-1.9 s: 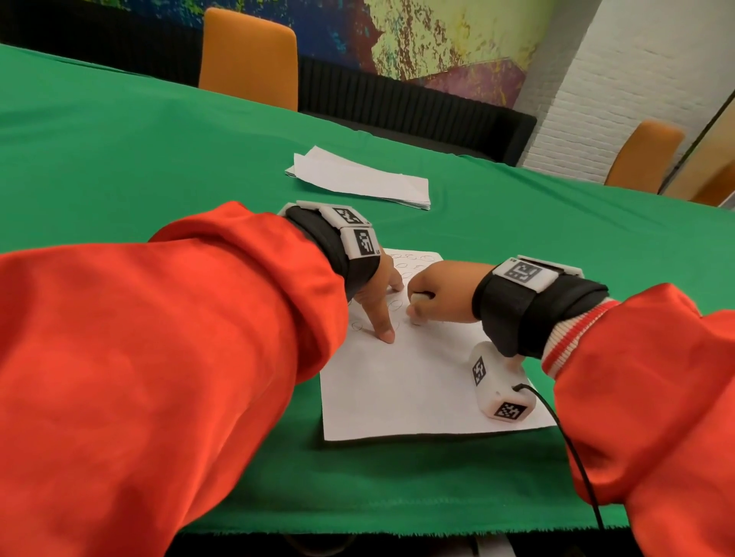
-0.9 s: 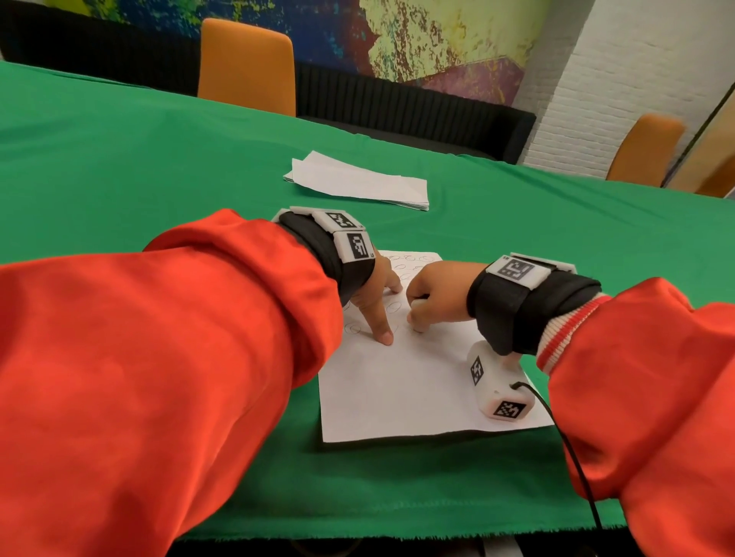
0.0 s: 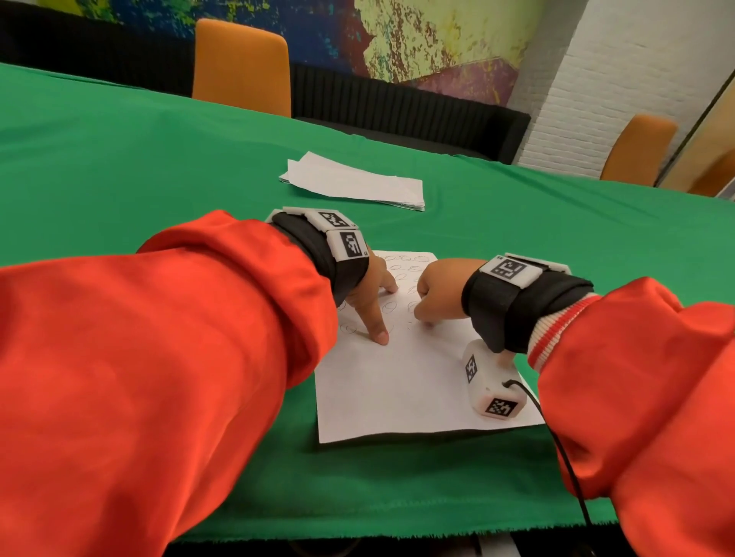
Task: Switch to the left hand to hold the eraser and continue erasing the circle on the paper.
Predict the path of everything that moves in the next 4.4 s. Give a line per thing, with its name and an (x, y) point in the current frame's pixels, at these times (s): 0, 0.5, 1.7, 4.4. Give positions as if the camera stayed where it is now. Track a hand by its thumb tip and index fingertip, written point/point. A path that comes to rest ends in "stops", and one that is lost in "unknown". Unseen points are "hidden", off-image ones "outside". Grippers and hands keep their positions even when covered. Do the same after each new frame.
small white eraser: hidden (435, 266) (419, 295) (421, 313)
left hand: (389, 335)/(395, 280) (355, 335)/(354, 279) (339, 342)/(325, 284) (335, 335)/(329, 276)
right hand: (418, 306)/(435, 308) (428, 250)/(435, 273) (420, 289)/(400, 297) (412, 305)/(420, 315)

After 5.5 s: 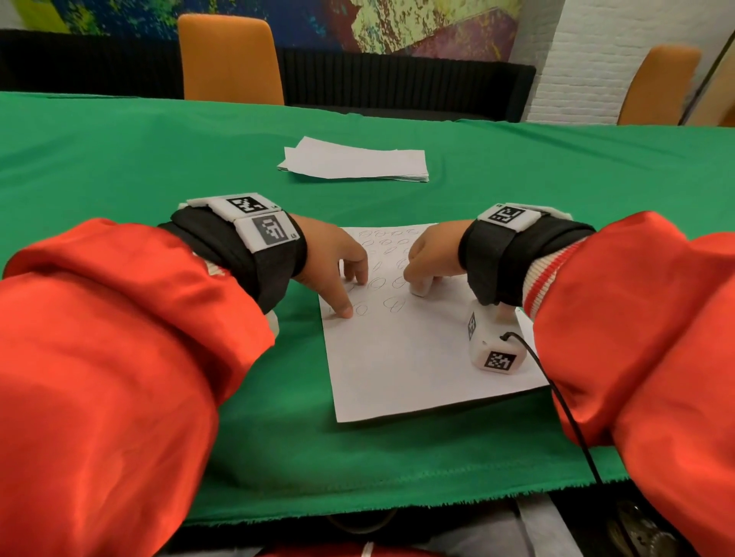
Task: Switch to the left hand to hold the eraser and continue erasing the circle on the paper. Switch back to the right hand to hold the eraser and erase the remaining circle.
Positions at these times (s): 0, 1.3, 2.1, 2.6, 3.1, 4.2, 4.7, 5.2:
small white eraser: (420, 287) (418, 247) (414, 269) (412, 296) (398, 281) (408, 289) (395, 290) (395, 298)
white paper sheet with pencil circles: (407, 319) (407, 319) (416, 315) (420, 320) (425, 316) stops
left hand: (358, 309)/(367, 277) (404, 279)/(405, 230) (416, 269)/(432, 265) (422, 293)/(424, 282) (402, 277)/(406, 267) (415, 280)/(414, 271) (405, 284)/(401, 276) (407, 293)/(407, 281)
right hand: (412, 279)/(424, 289) (412, 251)/(431, 248) (454, 298)/(454, 279) (434, 301)/(445, 272) (421, 254)/(432, 254) (426, 284)/(418, 249) (425, 290)/(417, 251) (426, 292)/(416, 252)

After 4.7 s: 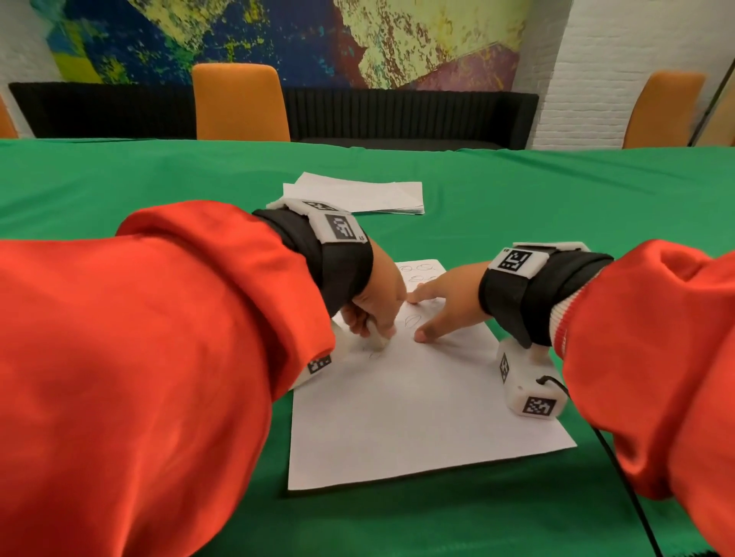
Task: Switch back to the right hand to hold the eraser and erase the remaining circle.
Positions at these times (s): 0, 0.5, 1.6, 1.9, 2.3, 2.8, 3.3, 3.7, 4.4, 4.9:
small white eraser: (377, 335) (376, 345) (377, 345) (370, 350) (375, 336) (374, 343) (375, 338) (379, 336) (379, 337) (371, 336)
left hand: (388, 328)/(382, 321) (389, 339)/(387, 327) (390, 338)/(386, 329) (382, 344)/(381, 335) (388, 331)/(387, 324) (390, 336)/(387, 330) (388, 333)/(385, 329) (390, 331)/(387, 325) (389, 330)/(389, 323) (380, 331)/(379, 322)

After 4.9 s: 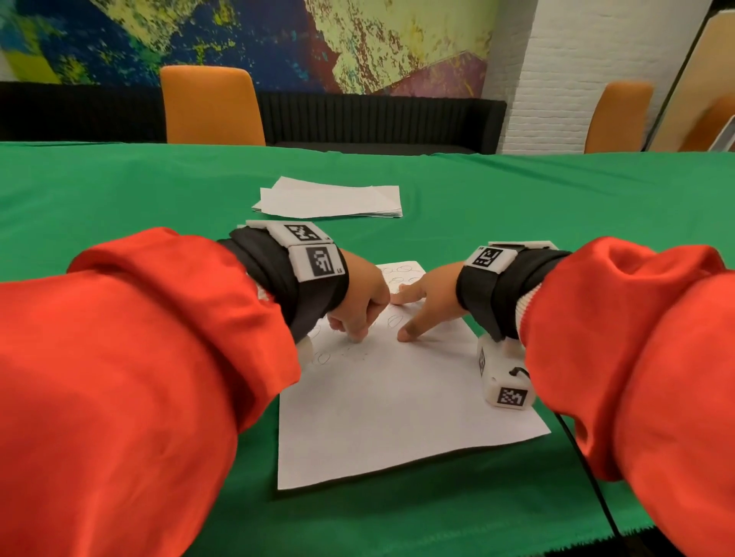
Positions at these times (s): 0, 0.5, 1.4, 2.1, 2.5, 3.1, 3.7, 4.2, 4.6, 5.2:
small white eraser: (355, 338) (356, 339) (350, 334) (348, 346) (352, 345) (343, 353) (326, 358) (309, 330) (363, 337) (363, 349)
left hand: (364, 332)/(362, 323) (362, 331)/(363, 324) (360, 327)/(360, 320) (357, 335)/(357, 334) (363, 333)/(356, 331) (352, 341)/(355, 340) (334, 348)/(339, 341) (321, 323)/(315, 314) (373, 328)/(373, 323) (373, 339)/(372, 328)
right hand: (394, 335)/(386, 291) (394, 337)/(387, 292) (395, 337)/(386, 293) (394, 337)/(386, 291) (395, 336)/(386, 292) (394, 337)/(386, 292) (394, 337)/(386, 291) (389, 318)/(380, 284) (385, 313)/(372, 300) (386, 312)/(381, 304)

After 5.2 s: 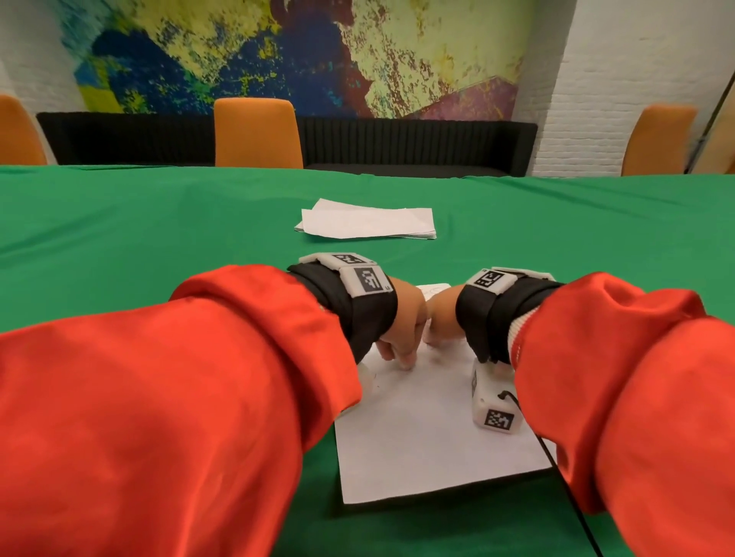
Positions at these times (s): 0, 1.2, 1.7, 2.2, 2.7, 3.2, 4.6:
small white eraser: (404, 364) (377, 370) (378, 350) (406, 359) (412, 353) (401, 358) (386, 368)
white paper sheet with pencil circles: (426, 385) (427, 387) (443, 380) (455, 380) stops
left hand: (413, 355)/(414, 345) (386, 364)/(387, 357) (387, 346)/(383, 337) (415, 352)/(413, 347) (422, 348)/(420, 340) (412, 349)/(411, 345) (395, 358)/(397, 353)
right hand: (426, 330)/(419, 323) (397, 349)/(394, 309) (418, 349)/(413, 303) (425, 357)/(418, 310) stops

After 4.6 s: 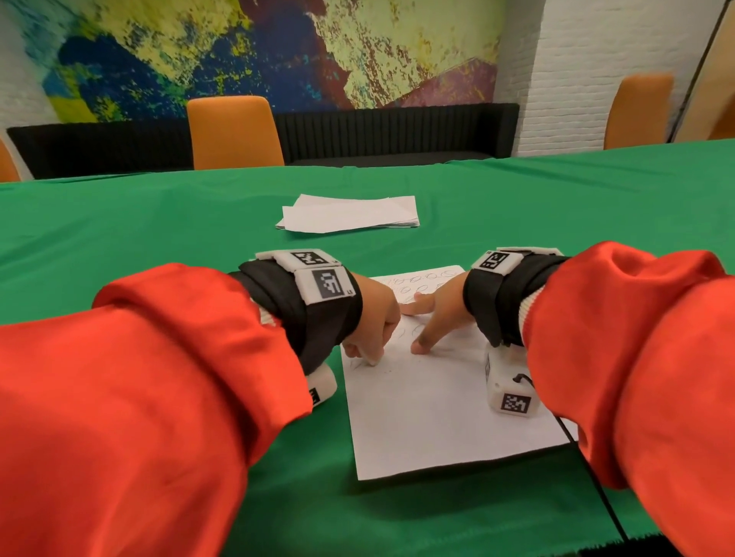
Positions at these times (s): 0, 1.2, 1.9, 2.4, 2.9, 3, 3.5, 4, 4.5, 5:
small white eraser: (369, 359) (360, 364) (369, 350) (376, 353) (389, 347) (389, 352) (392, 356) (356, 333) (356, 357) (355, 358)
left hand: (379, 349)/(379, 344) (370, 358)/(372, 347) (380, 340)/(378, 340) (387, 339)/(385, 337) (396, 336)/(394, 335) (400, 337)/(395, 341) (401, 343)/(401, 341) (365, 324)/(362, 321) (366, 345)/(362, 343) (366, 348)/(360, 341)
right hand: (410, 347)/(398, 299) (410, 348)/(398, 299) (410, 346)/(399, 298) (410, 346)/(398, 299) (410, 346)/(401, 300) (412, 344)/(403, 300) (411, 343)/(400, 300) (402, 352)/(391, 303) (398, 355)/(384, 307) (398, 355)/(384, 306)

